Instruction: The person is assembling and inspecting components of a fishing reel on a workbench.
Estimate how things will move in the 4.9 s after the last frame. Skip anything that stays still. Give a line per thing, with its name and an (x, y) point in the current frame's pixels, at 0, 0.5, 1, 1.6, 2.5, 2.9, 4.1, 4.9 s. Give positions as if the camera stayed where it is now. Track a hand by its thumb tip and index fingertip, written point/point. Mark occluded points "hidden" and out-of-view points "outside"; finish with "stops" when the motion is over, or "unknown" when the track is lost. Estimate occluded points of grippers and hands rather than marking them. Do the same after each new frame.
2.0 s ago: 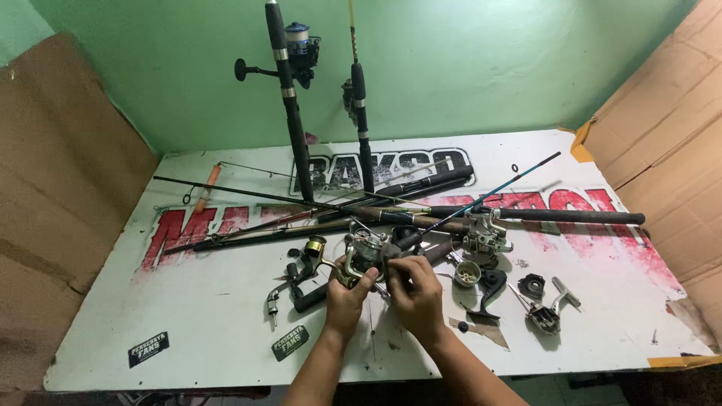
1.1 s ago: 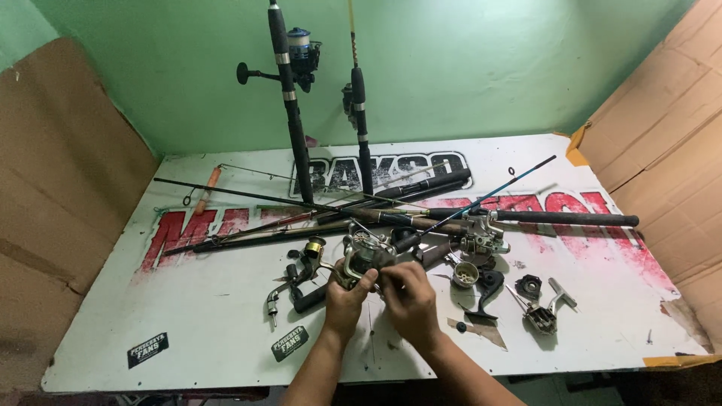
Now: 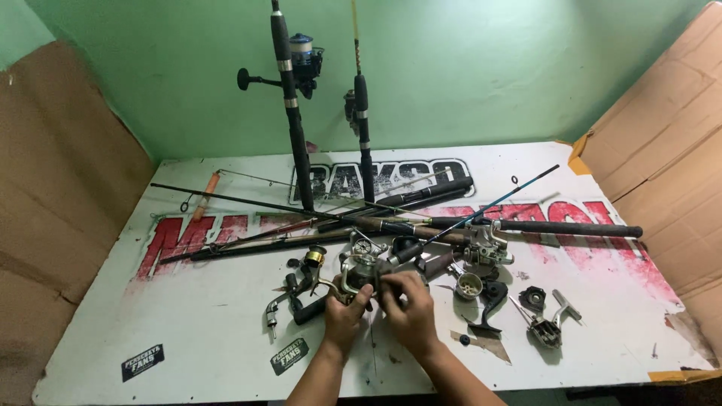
silver spinning fishing reel: (355, 274) (356, 274) (355, 278) (353, 279) (353, 279) (353, 282) (355, 285) (361, 295)
small gray-brown piece of sandpaper: (382, 270) (375, 283) (377, 277) (375, 282) (376, 278) (381, 273) (381, 276) hidden
left hand: (367, 289)/(361, 280) (362, 288)/(359, 282) (368, 291)/(359, 283) (363, 290)/(358, 283) (364, 292)/(359, 286) (365, 295)/(360, 285) (371, 298)/(359, 282) (370, 305)/(361, 289)
right hand: (384, 289)/(383, 280) (374, 301)/(373, 293) (377, 295)/(377, 287) (375, 303)/(375, 293) (379, 299)/(377, 290) (383, 292)/(383, 282) (378, 294)/(378, 287) (380, 285)/(377, 275)

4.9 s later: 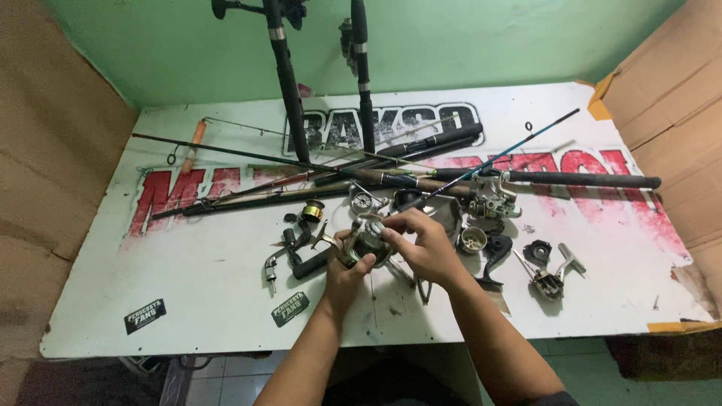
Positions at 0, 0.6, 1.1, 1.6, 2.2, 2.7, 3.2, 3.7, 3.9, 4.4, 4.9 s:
silver spinning fishing reel: (363, 242) (371, 248) (374, 243) (379, 231) (371, 231) (369, 230) (371, 227) (369, 225) (369, 226) (370, 229) (374, 231)
left hand: (372, 252)/(363, 237) (368, 257)/(361, 239) (364, 239)/(367, 228) (350, 219)/(375, 212) (367, 240)/(361, 207) (363, 240)/(358, 206) (377, 243)/(361, 213) (365, 234)/(364, 214) (362, 232)/(362, 212) (361, 229)/(366, 214) (341, 211)/(367, 213)
right hand: (383, 233)/(381, 222) (390, 243)/(383, 233) (396, 239)/(389, 232) (410, 232)/(406, 223) (392, 235)/(393, 225) (391, 235)/(393, 227) (400, 225)/(399, 224) (395, 230)/(395, 225) stops

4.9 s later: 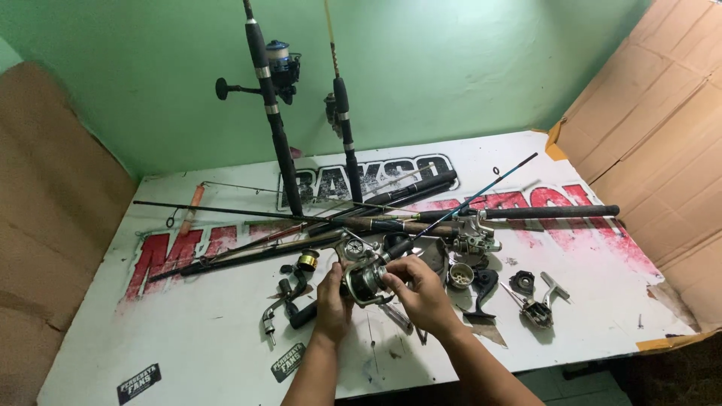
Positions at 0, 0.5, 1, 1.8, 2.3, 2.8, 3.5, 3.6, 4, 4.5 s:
right hand: (386, 280)/(385, 274) (384, 288)/(380, 277) (394, 295)/(387, 280) (392, 278)/(387, 273) (392, 281)/(389, 281) (385, 285)/(383, 286) (387, 284)/(385, 278) (388, 287)/(384, 278) (382, 283)/(380, 277) (384, 279)/(382, 283)

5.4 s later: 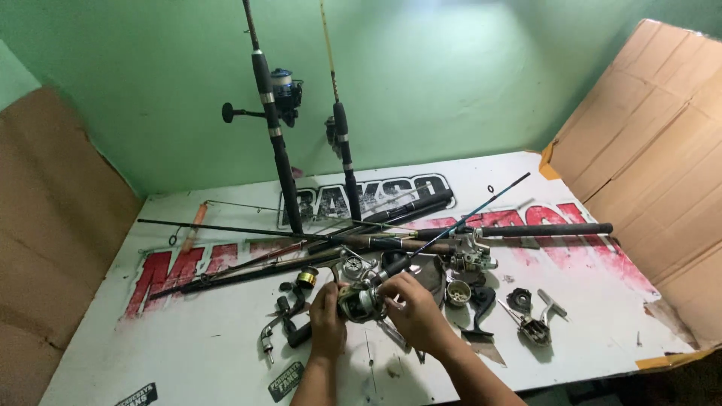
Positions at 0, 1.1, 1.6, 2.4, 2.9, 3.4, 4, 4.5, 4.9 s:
left hand: (331, 289)/(349, 288) (334, 288)/(352, 289) (333, 287)/(350, 288) (333, 287)/(351, 289) (372, 312)/(354, 283) (374, 307)/(354, 282) (364, 300)/(352, 281) (363, 298)/(355, 279) (369, 303)/(352, 279)
right hand: (385, 303)/(381, 296) (387, 304)/(384, 297) (386, 291)/(383, 292) (386, 300)/(382, 294) (392, 287)/(387, 282) (388, 290)/(387, 286) (385, 295)/(378, 282) (387, 289)/(382, 284) (389, 289)/(387, 285)

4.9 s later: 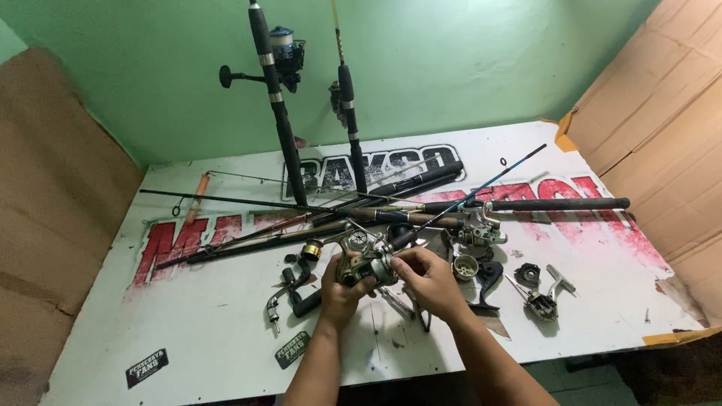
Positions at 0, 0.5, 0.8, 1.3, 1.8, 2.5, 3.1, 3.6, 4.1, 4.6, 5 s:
left hand: (374, 278)/(357, 253) (371, 276)/(359, 254) (366, 271)/(361, 256) (360, 265)/(361, 254) (375, 277)/(360, 253) (372, 273)/(363, 255) (378, 276)/(361, 254) (372, 272)/(361, 255) (371, 273)/(358, 253) (367, 278)/(361, 258) (368, 280)/(356, 259)

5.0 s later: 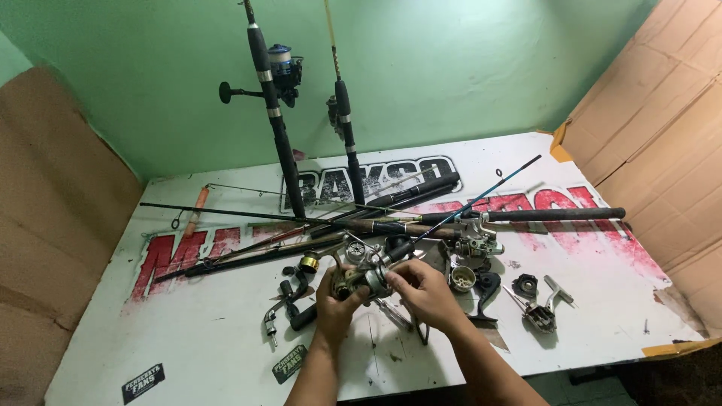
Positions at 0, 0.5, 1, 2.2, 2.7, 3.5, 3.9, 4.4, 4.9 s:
left hand: (367, 292)/(354, 271) (373, 296)/(359, 274) (364, 289)/(357, 270) (371, 291)/(357, 270) (360, 288)/(356, 269) (370, 294)/(360, 271) (371, 293)/(356, 270) (383, 292)/(362, 266) (370, 283)/(358, 257)

